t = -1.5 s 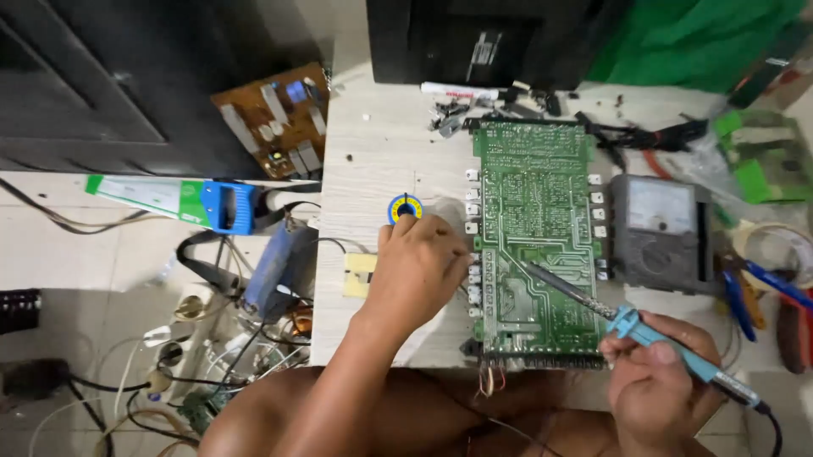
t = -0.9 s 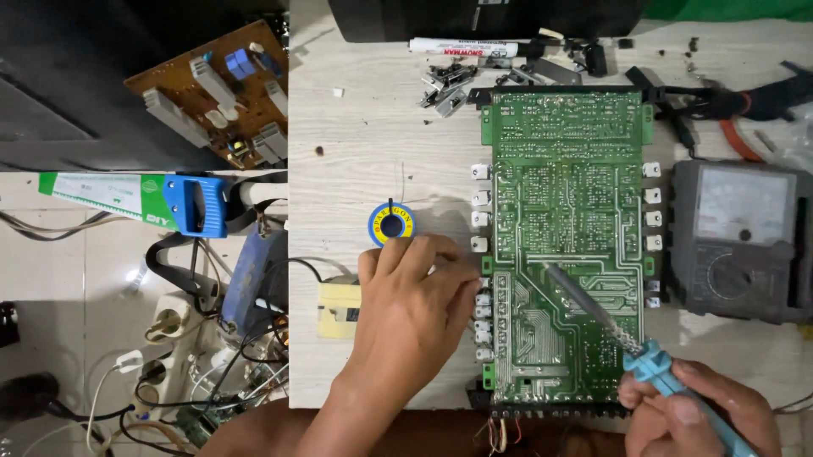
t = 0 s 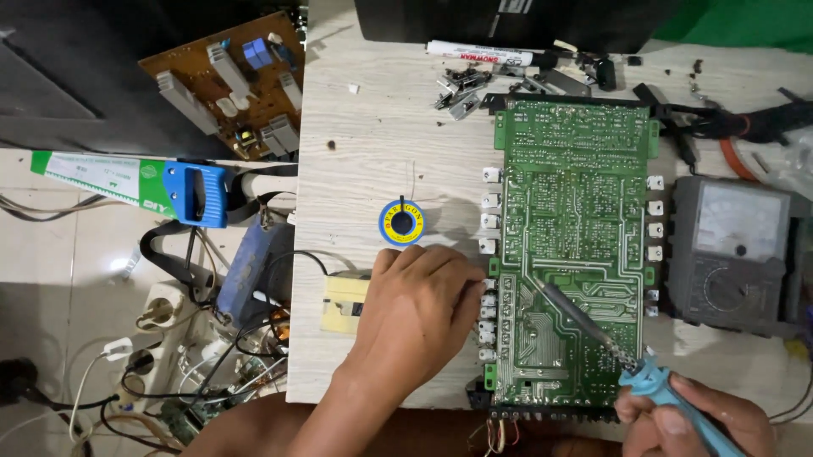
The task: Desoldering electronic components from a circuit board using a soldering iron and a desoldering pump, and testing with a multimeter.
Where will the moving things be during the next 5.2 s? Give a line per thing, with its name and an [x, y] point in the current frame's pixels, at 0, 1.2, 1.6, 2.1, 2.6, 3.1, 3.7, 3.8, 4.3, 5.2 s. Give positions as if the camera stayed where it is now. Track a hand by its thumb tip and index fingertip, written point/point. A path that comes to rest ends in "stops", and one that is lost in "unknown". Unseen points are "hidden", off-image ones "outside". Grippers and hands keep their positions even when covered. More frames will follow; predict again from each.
light blue soldering iron: [649, 380] [606, 379] [608, 378] [607, 379] [605, 378] [602, 383] stops
right hand: [672, 403]/[654, 396] [631, 430]/[624, 392] [640, 401]/[621, 394] [639, 394]/[615, 397] [638, 410]/[621, 391] [615, 419]/[624, 391] [611, 423]/[622, 390] [612, 421]/[623, 393] [613, 421]/[625, 392] [607, 417]/[625, 392]

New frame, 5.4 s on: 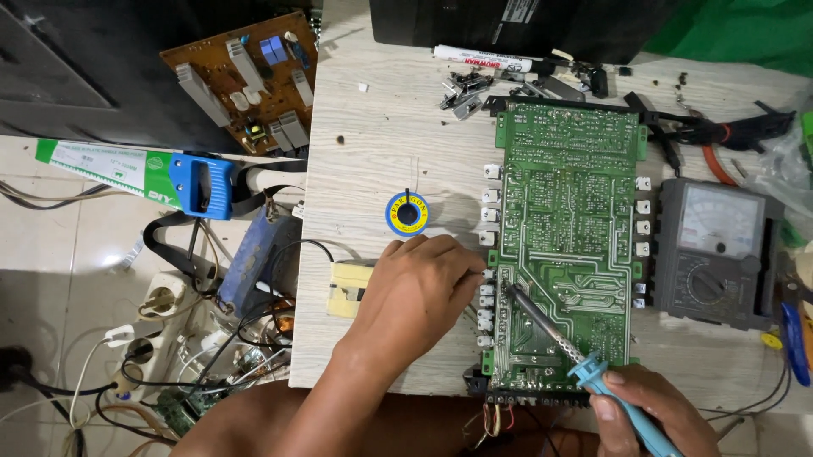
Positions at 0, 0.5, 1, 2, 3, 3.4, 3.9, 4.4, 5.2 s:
light blue soldering iron: [591, 372] [589, 373] [619, 377] outside hidden hidden outside outside [605, 367]
blue and yellow desoldering pump: hidden hidden hidden outside outside hidden outside outside [428, 294]
left hand: [473, 274]/[473, 271] [474, 273]/[472, 270] [478, 276]/[475, 273] outside outside outside outside outside [458, 351]/[448, 192]
right hand: [601, 404]/[614, 380] [602, 405]/[612, 382] [635, 414]/[640, 393] outside [706, 389]/[676, 362] [694, 404]/[679, 389] outside outside [618, 393]/[633, 380]

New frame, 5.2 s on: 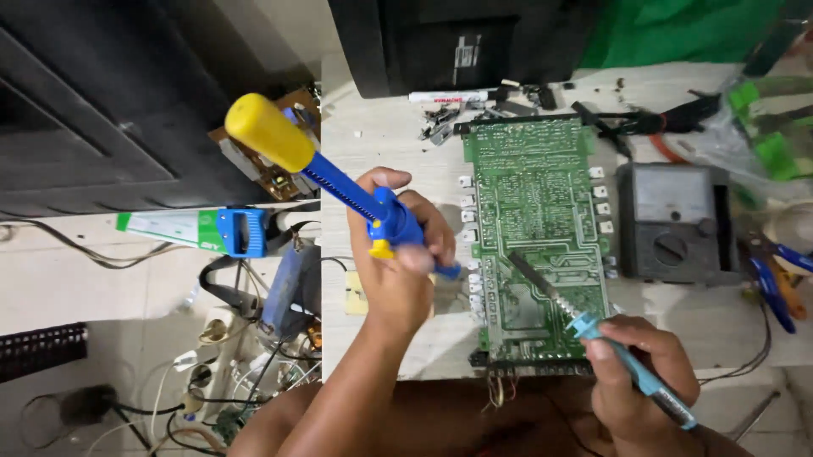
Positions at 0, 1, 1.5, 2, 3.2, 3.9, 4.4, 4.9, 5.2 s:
light blue soldering iron: [587, 329] [559, 326] [558, 327] [557, 326] [708, 324] [791, 383] [683, 368] [590, 338] [576, 335]
blue and yellow desoldering pump: [381, 216] [427, 238] [430, 242] [436, 245] [554, 372] [440, 420] [509, 404] stops
left hand: [410, 257]/[407, 182] [427, 243]/[427, 184] [429, 249]/[427, 187] [436, 248]/[433, 190] [543, 396]/[532, 362] outside [455, 300]/[456, 283] [457, 271]/[457, 273] [453, 275]/[454, 275]
right hand: [602, 349]/[613, 336] [572, 347]/[580, 330] [570, 347]/[577, 332] [569, 348]/[575, 332] [761, 363]/[753, 347] outside [712, 402]/[709, 380] [613, 362]/[614, 345] [598, 356]/[602, 343]

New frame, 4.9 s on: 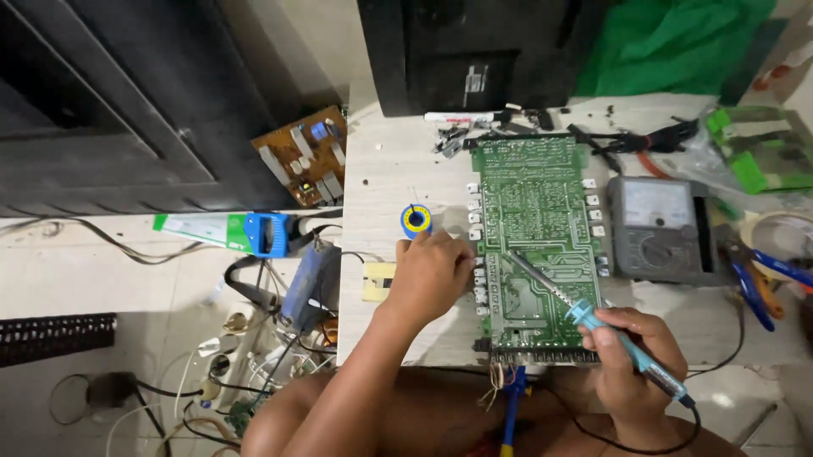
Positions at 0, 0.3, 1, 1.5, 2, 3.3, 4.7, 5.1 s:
light blue soldering iron: [583, 314] [572, 314] [567, 314] [567, 314] [567, 313] [560, 311] stops
right hand: [604, 334]/[604, 319] [591, 332]/[595, 321] [584, 331]/[588, 321] [585, 332]/[588, 320] [584, 332]/[587, 320] [574, 329]/[580, 315] stops

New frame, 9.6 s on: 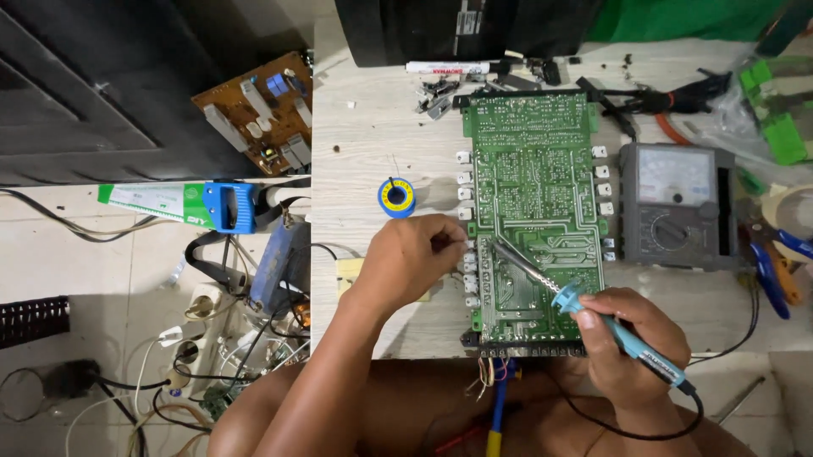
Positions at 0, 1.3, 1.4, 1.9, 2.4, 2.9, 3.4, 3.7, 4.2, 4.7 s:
light blue soldering iron: [568, 300] [560, 299] [560, 299] [556, 300] [553, 300] [554, 298] [589, 300] [633, 318] [661, 345] [675, 385]
small transistor: [470, 244] [467, 245] [467, 245] [466, 246] [463, 247] [463, 246] [450, 237] [442, 262] [434, 377] [416, 400]
left hand: [457, 250]/[458, 247] [451, 254]/[459, 242] [450, 255]/[459, 244] [449, 252]/[458, 246] [447, 251]/[458, 247] [448, 253]/[457, 248] [430, 247]/[439, 239] [421, 257]/[428, 252] [406, 354]/[420, 343] [402, 362]/[394, 349]
right hand: [584, 317]/[589, 304] [574, 316]/[581, 301] [574, 316]/[581, 302] [571, 316]/[578, 304] [567, 314]/[574, 302] [570, 314]/[577, 302] [610, 321]/[621, 309] [664, 347]/[656, 334] [687, 378]/[693, 364] [662, 412]/[685, 408]

